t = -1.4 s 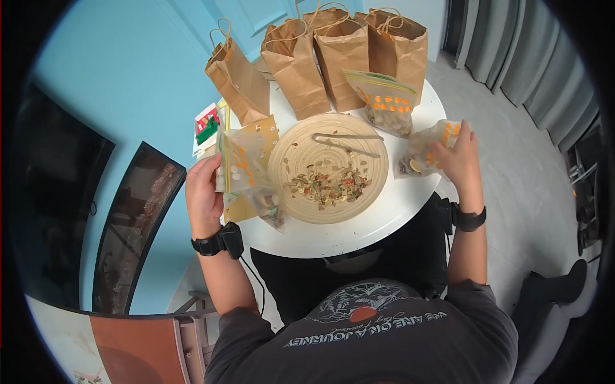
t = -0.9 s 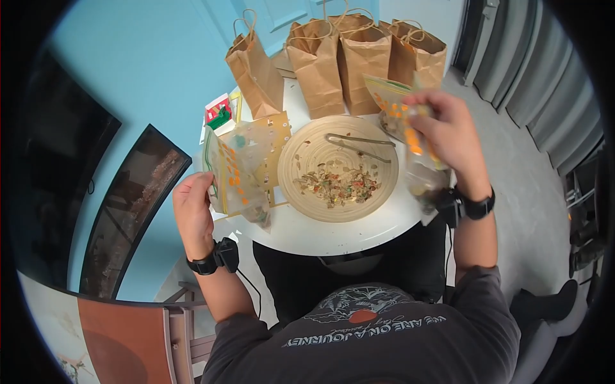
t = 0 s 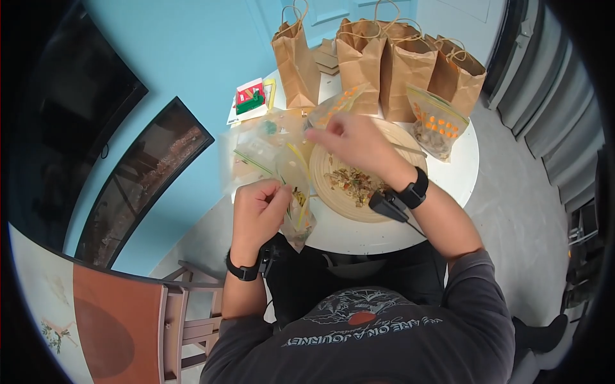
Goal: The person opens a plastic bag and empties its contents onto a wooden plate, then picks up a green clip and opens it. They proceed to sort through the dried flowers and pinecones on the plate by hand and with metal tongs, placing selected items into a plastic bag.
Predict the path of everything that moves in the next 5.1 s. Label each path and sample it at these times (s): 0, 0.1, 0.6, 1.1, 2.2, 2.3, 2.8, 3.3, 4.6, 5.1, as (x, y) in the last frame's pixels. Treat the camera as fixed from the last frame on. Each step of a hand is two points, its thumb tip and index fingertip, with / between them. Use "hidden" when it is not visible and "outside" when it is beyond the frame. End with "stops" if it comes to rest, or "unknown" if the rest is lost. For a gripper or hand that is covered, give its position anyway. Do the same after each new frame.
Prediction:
clear zip bag with white dots and orange lettering: (296, 197) (299, 197) (308, 191) (344, 179) (369, 185) (371, 183) (378, 150) (373, 140) (290, 154) (287, 169)
left hand: (286, 187)/(284, 203) (290, 189)/(285, 203) (263, 184)/(257, 201) (355, 254)/(337, 186) (350, 173)/(387, 174) (350, 170)/(388, 170) (330, 157)/(378, 181) (352, 175)/(337, 155) (272, 177)/(283, 182) (284, 182)/(266, 180)
right hand: (319, 141)/(335, 139) (314, 171)/(330, 175) (345, 170)/(347, 182) (377, 135)/(366, 145) (405, 231)/(409, 184) (405, 216)/(409, 177) (409, 133)/(412, 126) (414, 112)/(413, 119) (342, 158)/(335, 133) (335, 170)/(320, 148)

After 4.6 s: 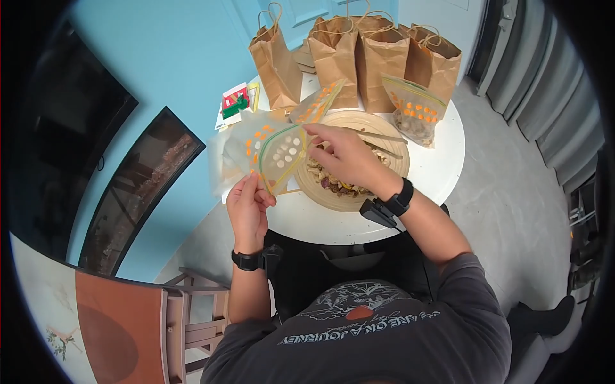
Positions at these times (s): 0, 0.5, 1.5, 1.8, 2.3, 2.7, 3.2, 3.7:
clear zip bag with white dots and orange lettering: (267, 150) (268, 165) (287, 160) (282, 160) (295, 161) stops
small brown pinecone: hidden hidden (383, 164) (383, 164) (383, 164) (379, 157) (348, 128) hidden
left hand: (253, 173)/(264, 177) (266, 178)/(251, 177) (281, 184)/(270, 185) (268, 169)/(259, 162) (292, 168)/(280, 155) stops
right hand: (316, 149)/(308, 126) (312, 161)/(297, 142) (308, 190)/(301, 183) (315, 186)/(310, 184) (375, 165)/(374, 154) (374, 165)/(374, 154) (352, 151)/(356, 137) (344, 175)/(344, 164)

